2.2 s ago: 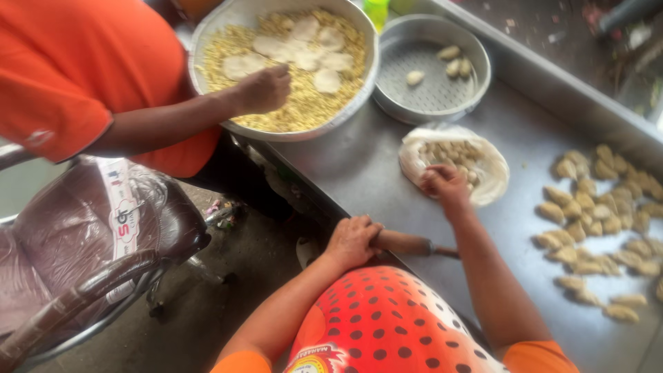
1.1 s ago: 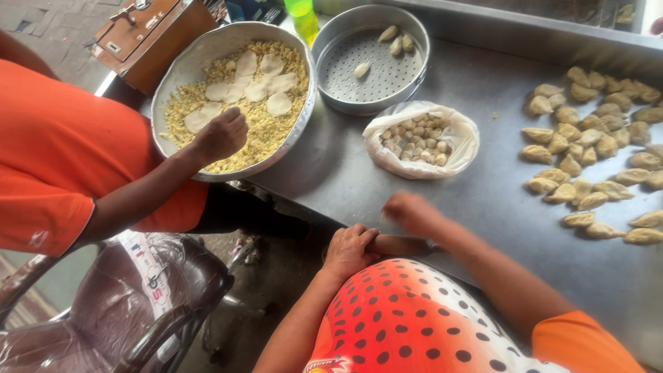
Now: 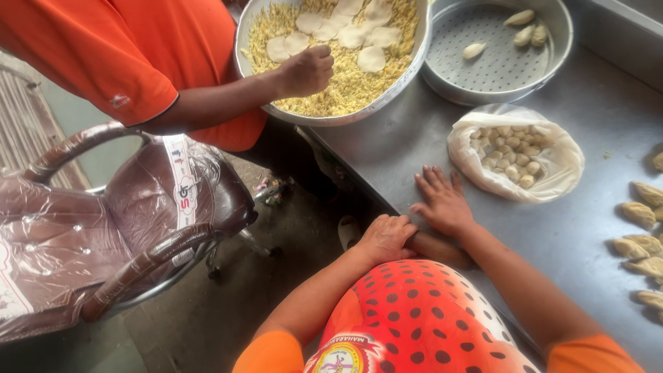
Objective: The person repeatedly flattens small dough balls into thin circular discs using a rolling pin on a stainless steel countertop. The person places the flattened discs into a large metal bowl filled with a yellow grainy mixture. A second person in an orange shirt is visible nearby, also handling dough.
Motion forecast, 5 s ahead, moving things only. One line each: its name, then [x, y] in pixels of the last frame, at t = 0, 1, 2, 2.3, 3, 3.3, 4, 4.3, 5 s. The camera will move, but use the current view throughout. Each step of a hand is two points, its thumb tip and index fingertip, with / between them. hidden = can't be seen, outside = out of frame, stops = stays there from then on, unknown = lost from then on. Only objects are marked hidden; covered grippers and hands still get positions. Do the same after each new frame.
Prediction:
wooden rolling pin: [430, 247] [446, 229] [438, 247] [440, 241] [451, 219] [456, 200] [441, 244] [447, 237] [449, 228]
small piece of pale dough: hidden [447, 216] [443, 219] [447, 212] [448, 210] [446, 214] [446, 209] [398, 124] [356, 40]
left hand: [413, 254]/[416, 229] [447, 236]/[435, 186] [419, 258]/[419, 234] [423, 251]/[420, 229] [446, 221]/[433, 175] [455, 190]/[440, 147] [418, 251]/[420, 226] [426, 245]/[433, 219] [429, 237]/[436, 211]
right hand: [413, 203]/[419, 171] [459, 237]/[479, 231] [452, 215]/[456, 212] [469, 233]/[474, 233] [459, 224]/[479, 221] [467, 199]/[483, 201] [454, 201]/[453, 198] [427, 107]/[424, 104] [554, 144]/[553, 141]

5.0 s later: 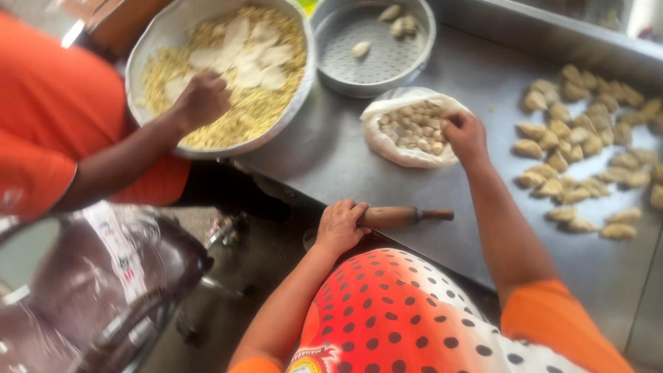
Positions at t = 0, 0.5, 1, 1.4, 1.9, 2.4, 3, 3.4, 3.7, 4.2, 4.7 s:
wooden rolling pin: [383, 218] [383, 221] [386, 225] [382, 228] [381, 228] [380, 227] [385, 207] [389, 203] [385, 186] [387, 227] [386, 232]
left hand: [369, 232]/[367, 207] [366, 236]/[365, 212] [367, 239]/[366, 213] [366, 241]/[368, 216] [364, 239]/[366, 215] [363, 238]/[363, 214] [385, 214]/[361, 177] [388, 208]/[366, 166] [384, 174]/[363, 138] [374, 237]/[370, 217] [368, 244]/[364, 226]
right hand: [442, 120]/[441, 117] [427, 146]/[435, 136] [412, 157]/[409, 148] [379, 205]/[375, 204] [355, 201]/[351, 171] [347, 199]/[348, 165] [394, 211]/[408, 200] [396, 210]/[413, 199] [395, 180]/[410, 179] [384, 194]/[388, 182] [401, 207]/[406, 204]

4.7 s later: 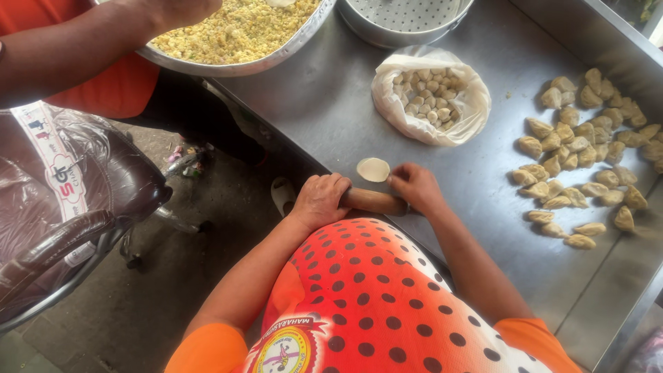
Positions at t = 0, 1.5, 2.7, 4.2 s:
wooden rolling pin: [369, 200] [370, 194] [371, 186] [368, 197]
left hand: [348, 208]/[347, 189] [355, 204]/[354, 174] [352, 195]/[358, 170] [348, 204]/[358, 181]
right hand: [389, 177]/[394, 174] [383, 173]/[393, 169] [424, 111]/[420, 113] [362, 166]/[364, 162]

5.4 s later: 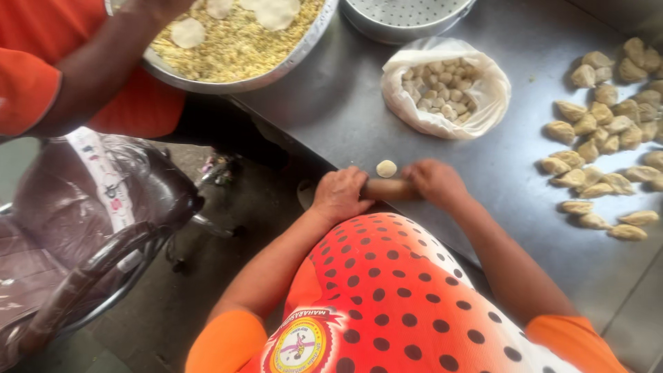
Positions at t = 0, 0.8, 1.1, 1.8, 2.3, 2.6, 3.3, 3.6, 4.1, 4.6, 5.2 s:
wooden rolling pin: [385, 190] [392, 175] [393, 161] [389, 198] [385, 177] [390, 165] [389, 173] [387, 200] [378, 196] [396, 179] [389, 182]
small piece of pale dough: [386, 168] [391, 165] [389, 171] [390, 168] [389, 168] [389, 172] [390, 162] [387, 163] [381, 167] [251, 41] [251, 41]
left hand: [371, 203]/[364, 183] [390, 181]/[375, 131] [395, 156]/[380, 108] [368, 211]/[364, 188] [382, 192]/[370, 161] [391, 166]/[373, 119] [387, 185]/[367, 136] [371, 211]/[370, 185] [362, 208]/[358, 184] [380, 192]/[379, 166] [372, 196]/[373, 171]
right hand: [407, 171]/[406, 169] [402, 180]/[416, 170] [411, 150]/[421, 152] [393, 162]/[398, 157] [404, 183]/[419, 175] [405, 161]/[421, 163] [400, 177]/[417, 172] [392, 159]/[396, 146] [377, 159]/[375, 157] [348, 80]/[347, 80] [434, 107]/[440, 99]

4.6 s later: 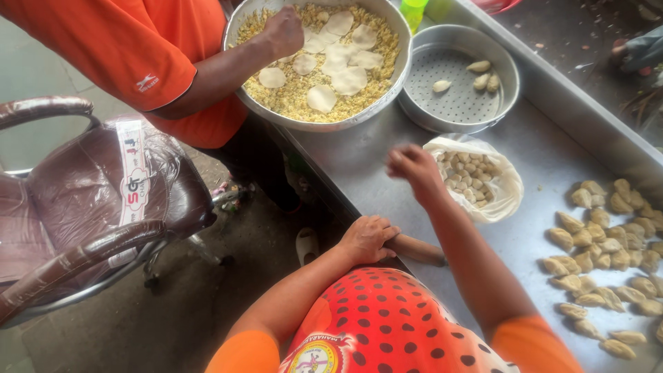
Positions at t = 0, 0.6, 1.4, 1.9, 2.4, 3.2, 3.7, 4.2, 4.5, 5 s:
wooden rolling pin: [410, 248] [403, 249] [392, 253] [387, 255] [392, 258] [415, 240] [414, 232] [399, 255] [383, 279] [395, 270]
left hand: [393, 256]/[397, 232] [386, 257]/[391, 235] [376, 258]/[387, 238] [369, 257]/[381, 238] [371, 257]/[370, 243] [422, 227]/[418, 178] [425, 215]/[415, 173] [383, 261]/[388, 236] [363, 280]/[366, 258] [376, 272]/[377, 251]
right hand: [394, 153]/[391, 152] [454, 194]/[459, 189] [403, 241]/[400, 237] [382, 223]/[396, 196] [385, 212]/[399, 187] [431, 237]/[440, 244] [434, 225]/[443, 235] [416, 242]/[428, 239] [416, 232]/[424, 229] [423, 270]/[427, 277]

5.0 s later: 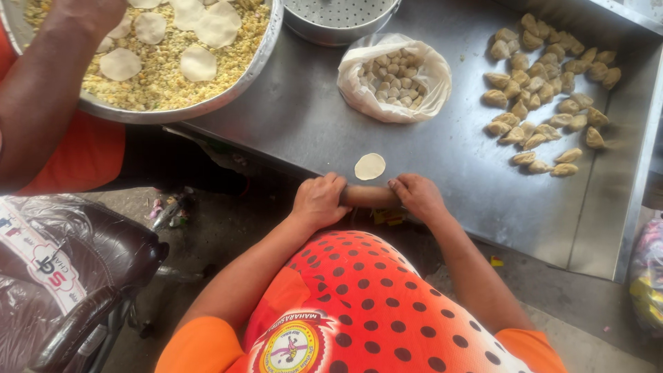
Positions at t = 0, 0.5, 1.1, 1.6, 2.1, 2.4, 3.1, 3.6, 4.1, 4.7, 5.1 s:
wooden rolling pin: [366, 196] [371, 153] [370, 157] [364, 199] [352, 181] [356, 162] [358, 166] [357, 163] [352, 181] [354, 193] [354, 195]
small piece of pale dough: [370, 167] [371, 161] [370, 172] [369, 166] [302, 144] [196, 56] stops
left hand: [350, 208]/[342, 189] [370, 138]/[336, 102] [370, 150]/[341, 108] [342, 204]/[346, 185] [338, 192]/[336, 170] [353, 176]/[346, 150] [345, 174]/[335, 148] [344, 172]/[333, 146] [343, 189]/[332, 167] [339, 203]/[328, 180] [340, 206]/[329, 184]
right hand: [391, 182]/[396, 186] [385, 145]/[395, 147] [384, 149]/[394, 149] [373, 154]/[377, 141] [307, 124]/[302, 120] [275, 66]/[275, 68] [395, 88]/[394, 73] [390, 92]/[392, 80] [369, 162]/[363, 159] [346, 156]/[349, 126] [332, 156]/[337, 119]

